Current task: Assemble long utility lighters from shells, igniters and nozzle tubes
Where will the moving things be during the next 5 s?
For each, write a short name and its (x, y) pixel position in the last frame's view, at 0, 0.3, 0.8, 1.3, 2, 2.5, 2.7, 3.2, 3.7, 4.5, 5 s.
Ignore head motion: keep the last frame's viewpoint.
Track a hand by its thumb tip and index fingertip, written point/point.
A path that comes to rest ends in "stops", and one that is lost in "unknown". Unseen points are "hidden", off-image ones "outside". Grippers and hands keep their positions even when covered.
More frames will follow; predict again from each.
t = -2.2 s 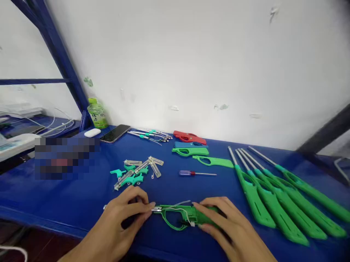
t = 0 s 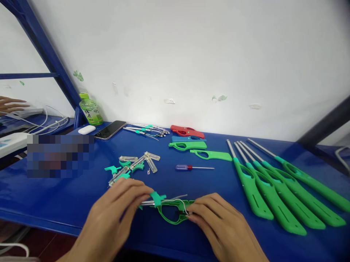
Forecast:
teal plastic trigger: (157, 198) (173, 210) (177, 212) stops
left hand: (144, 194)/(152, 194) (158, 204)/(171, 209) (162, 204)/(173, 211) (160, 202)/(173, 207) (156, 201)/(175, 203) (164, 210)/(178, 207) (168, 213)/(178, 205) (168, 213)/(178, 207) (169, 212)/(179, 208) (168, 213)/(179, 210) (162, 212)/(174, 200)
right hand: (193, 214)/(187, 214) (193, 213)/(186, 214) (191, 215)/(186, 217) (192, 214)/(190, 221) (193, 216)/(186, 216) (193, 216)/(190, 220) (192, 215)/(191, 221) (192, 210)/(193, 221) (191, 210)/(189, 218) (191, 221)/(184, 216) (197, 224)/(186, 211)

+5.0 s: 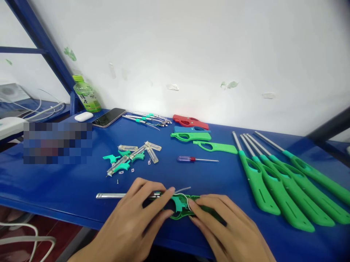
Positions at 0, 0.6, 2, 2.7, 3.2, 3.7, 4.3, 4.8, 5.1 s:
clear gas reservoir: (153, 155) (153, 155) (153, 155) (153, 155) (151, 154) (218, 192) (215, 190) (210, 185) (209, 192)
small metal valve lever: (149, 162) (149, 162) (149, 162) (149, 162) (149, 162) (149, 162) (160, 166) (173, 170) (182, 174)
left hand: (163, 204)/(176, 192) (143, 194)/(158, 198) (140, 196)/(156, 199) (144, 185)/(152, 171) (146, 156)/(161, 158) unknown
right hand: (199, 216)/(187, 202) (199, 216)/(187, 204) (201, 195)/(185, 199) (200, 199)/(183, 199) (200, 196)/(187, 192) (218, 193)/(200, 187) (215, 190)/(203, 178) (209, 191)/(204, 187) (203, 192)/(205, 194)

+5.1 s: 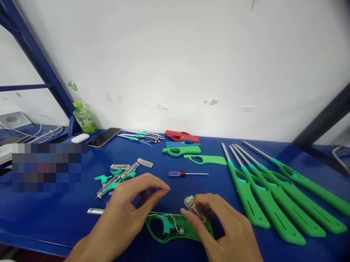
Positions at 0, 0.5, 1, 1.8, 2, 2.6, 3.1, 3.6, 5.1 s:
green lighter body with metal nozzle: (162, 222) (162, 222) (162, 222) (162, 222) (162, 222) (169, 223) (169, 226) stops
clear gas reservoir: (194, 207) (190, 211) (191, 214) (186, 221) (186, 223) (196, 205) (192, 213) (191, 214) (190, 215)
small metal valve lever: (167, 190) (180, 207) (179, 212) (176, 221) (176, 223) (183, 201) hidden hidden hidden
left hand: (164, 189)/(167, 194) (178, 201)/(183, 214) (178, 204)/(183, 216) (177, 219)/(163, 217) (183, 223)/(160, 222) (175, 212)/(181, 213) (171, 210)/(180, 215) (171, 210)/(180, 215) (172, 212)/(182, 219)
right hand: (189, 208)/(191, 210) (189, 212)/(187, 212) (191, 211)/(187, 212) (198, 214)/(182, 212) (197, 214)/(182, 216) (198, 209)/(192, 200) (197, 215)/(189, 209) (197, 218)/(188, 209) (195, 218)/(186, 212)

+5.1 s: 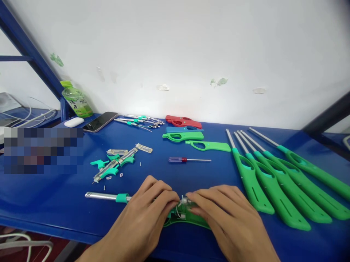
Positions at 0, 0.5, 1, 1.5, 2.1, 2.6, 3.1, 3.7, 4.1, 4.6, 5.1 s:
green lighter body with metal nozzle: (170, 215) (170, 213) (168, 209) (169, 209) (168, 209) (167, 209) (166, 208) (166, 207) (165, 208) (165, 208) (156, 209)
clear gas reservoir: (191, 202) (191, 201) (191, 202) (191, 206) (192, 208) (192, 208) (193, 207) (195, 207) (195, 207) (195, 207) hidden
green lighter cover shell: (209, 146) (209, 146) (209, 146) (209, 146) (209, 146) (209, 146) (209, 146) (205, 147) (207, 147) (215, 142) (187, 213)
left hand: (171, 198)/(182, 205) (171, 197)/(180, 202) (159, 210)/(171, 202) (159, 213)/(171, 202) (159, 213)/(174, 203) (153, 216)/(177, 208) (154, 214)/(178, 208) (151, 212)/(178, 207) (153, 215)/(175, 205) (162, 215)/(175, 192) (132, 199)/(147, 187)
right hand: (196, 205)/(187, 198) (197, 205)/(187, 197) (198, 202)/(190, 198) (197, 205)/(187, 203) (200, 207)/(186, 205) (204, 207)/(186, 206) (198, 211)/(198, 215) (210, 153)/(208, 147) (212, 154)/(209, 147) (218, 148)/(213, 142) (203, 232)/(190, 199)

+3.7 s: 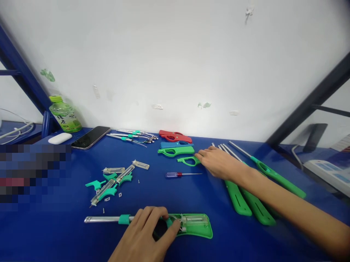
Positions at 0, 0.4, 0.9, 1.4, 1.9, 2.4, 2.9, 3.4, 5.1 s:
green lighter cover shell: (196, 161) (198, 161) (206, 157) (190, 223) (182, 228) (182, 228) (181, 225) (180, 225) (181, 233)
left hand: (154, 230)/(178, 221) (156, 233)/(176, 219) (165, 231)/(176, 206) (139, 218)/(155, 205) (141, 221)/(155, 210) (143, 217)/(154, 213) (142, 217)/(153, 212) (123, 219)/(132, 202) unknown
right hand: (201, 166)/(199, 161) (202, 167)/(200, 160) (208, 163)/(204, 157) (203, 240)/(190, 211) (189, 244)/(180, 223) (186, 241)/(179, 221) (187, 240)/(176, 219) (189, 237)/(178, 213) (194, 237)/(191, 212)

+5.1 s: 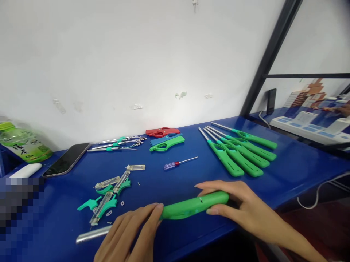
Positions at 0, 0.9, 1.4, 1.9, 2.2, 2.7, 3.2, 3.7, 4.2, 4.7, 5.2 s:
green lighter body with metal nozzle: (178, 211) (179, 222) (178, 212) (177, 212) (179, 207) (179, 207) (179, 207) (179, 207) (179, 207) (179, 207) (186, 203)
teal plastic trigger: hidden (178, 215) (177, 208) (174, 209) (173, 209) (173, 209) hidden hidden hidden hidden hidden
purple-handled screwdriver: (179, 163) (179, 163) (179, 163) (179, 163) (179, 163) (174, 166) (230, 159) (242, 165) (240, 166) (240, 175) (234, 172)
tiny silver screw: (109, 223) (109, 223) (109, 223) hidden hidden hidden hidden (207, 185) (207, 185) (206, 185) (210, 187)
right hand: (205, 211)/(196, 191) (209, 223)/(193, 208) (205, 216)/(192, 192) (212, 201)/(201, 190) (202, 181)/(191, 173) (171, 169)/(169, 169) (238, 151)/(242, 130) (262, 157)/(279, 133) (257, 158)/(279, 135) (259, 170)/(294, 158) (250, 171)/(269, 155)

